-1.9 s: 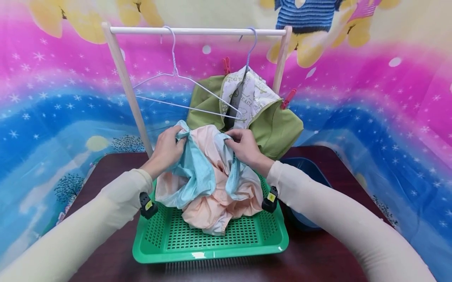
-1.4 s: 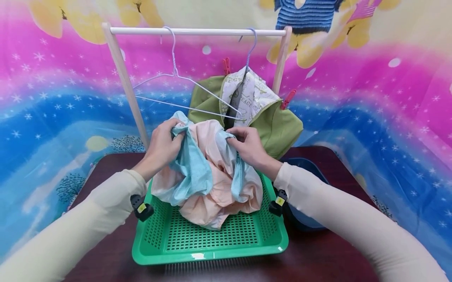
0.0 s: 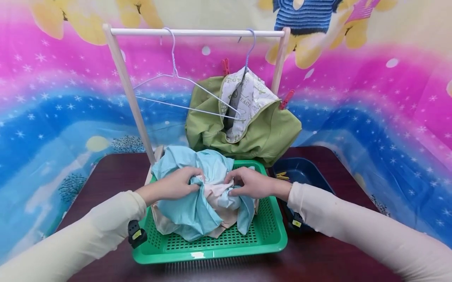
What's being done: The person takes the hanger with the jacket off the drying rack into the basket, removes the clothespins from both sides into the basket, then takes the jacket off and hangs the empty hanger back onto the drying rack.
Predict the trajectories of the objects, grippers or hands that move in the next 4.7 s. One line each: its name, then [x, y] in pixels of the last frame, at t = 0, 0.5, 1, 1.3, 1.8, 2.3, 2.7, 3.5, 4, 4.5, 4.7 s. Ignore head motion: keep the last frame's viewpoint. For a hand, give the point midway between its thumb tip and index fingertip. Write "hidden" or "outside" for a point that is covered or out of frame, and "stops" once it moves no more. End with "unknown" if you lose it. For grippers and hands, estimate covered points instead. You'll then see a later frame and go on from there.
light blue and pink garment: [201, 194] [202, 198] [205, 197] [206, 198] [207, 198] [208, 200] [208, 200] [209, 196] [210, 202] [211, 207] [210, 205]
left hand: [200, 187] [203, 197] [207, 204] [207, 205] [207, 206] [206, 167] [195, 161] [196, 147] [199, 178] [215, 183] [214, 166]
right hand: [228, 191] [226, 201] [227, 211] [226, 214] [225, 210] [228, 170] [224, 159] [226, 149] [234, 182] [225, 182] [227, 160]

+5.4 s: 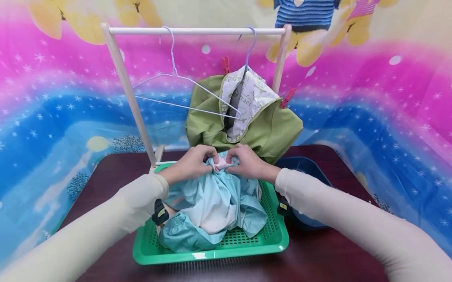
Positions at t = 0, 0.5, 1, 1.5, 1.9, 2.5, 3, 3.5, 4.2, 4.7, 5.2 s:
light blue and pink garment: [212, 202] [211, 214] [211, 217] [210, 218] [211, 218] [212, 219] [212, 218] [213, 220] [213, 219] [212, 217] [209, 214]
left hand: [216, 166] [215, 193] [204, 217] [204, 220] [206, 222] [202, 224] [205, 227] [205, 226] [207, 221] [209, 206] [186, 152]
right hand: [230, 169] [223, 192] [217, 209] [218, 215] [218, 217] [218, 219] [219, 221] [218, 221] [219, 216] [220, 204] [225, 175]

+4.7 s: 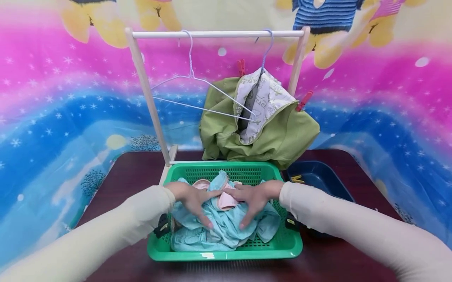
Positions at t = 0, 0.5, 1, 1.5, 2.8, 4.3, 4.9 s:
red clothespin: [304, 101] [304, 101] [304, 101] [304, 101] [304, 101] [306, 98] [320, 95]
left hand: [221, 207] [200, 152] [162, 111] [148, 97] [155, 108] stops
right hand: [232, 206] [238, 176] [255, 151] [267, 140] [303, 118] [296, 129] [307, 124]

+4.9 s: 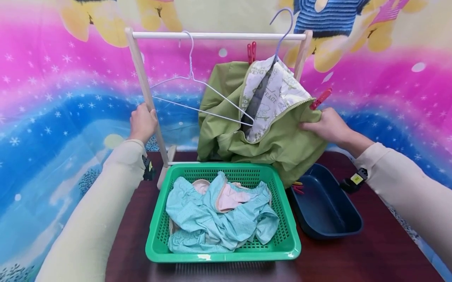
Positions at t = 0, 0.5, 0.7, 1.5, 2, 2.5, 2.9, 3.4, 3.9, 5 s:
green jacket on a blue hanger: [263, 119] [266, 129] [266, 135] [262, 145] [259, 148] [257, 148] [256, 149] [253, 149] [247, 150] [236, 150]
red clothespin: [321, 99] [322, 114] [321, 120] [317, 139] [313, 148] [311, 150] [308, 153] [303, 154] [297, 151] [301, 142]
right hand: [306, 126] [310, 141] [311, 145] [306, 151] [312, 165] [310, 166] [311, 166] [308, 162] [300, 162] [298, 157]

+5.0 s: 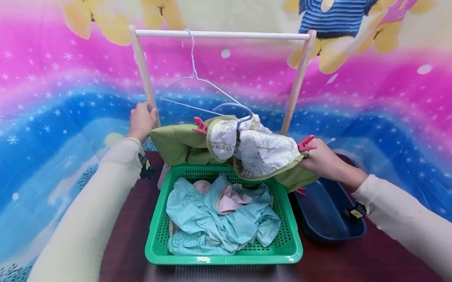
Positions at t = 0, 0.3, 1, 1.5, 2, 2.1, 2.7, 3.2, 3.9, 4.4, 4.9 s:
green jacket on a blue hanger: [238, 151] [238, 150] [238, 148] [235, 148] [234, 154] [233, 157] [231, 166] stops
red clothespin: [306, 144] [306, 142] [305, 137] [303, 133] [291, 139] [288, 144] [279, 159] stops
left hand: [156, 108] [156, 106] [183, 119] [185, 141] [185, 152] [183, 157] [182, 174] [186, 176] [186, 188] stops
right hand: [302, 159] [296, 161] [292, 156] [290, 154] [283, 164] [282, 167] [275, 179] [272, 179] [272, 177] [275, 177] [281, 156]

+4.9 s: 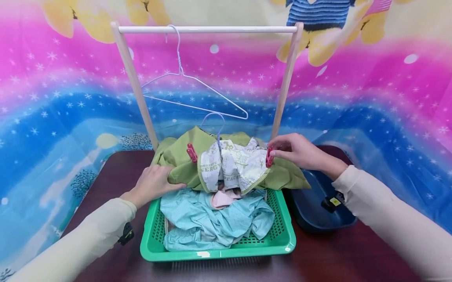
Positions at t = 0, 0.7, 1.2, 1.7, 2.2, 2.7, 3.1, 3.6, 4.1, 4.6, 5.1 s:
red clothespin: [270, 157] [271, 157] [276, 148] [290, 144] [307, 145] [309, 154] [308, 164] [308, 172] [308, 177] hidden hidden
right hand: [271, 151] [275, 155] [281, 145] [299, 141] [315, 142] [317, 152] [314, 163] [312, 173] [311, 178] stops

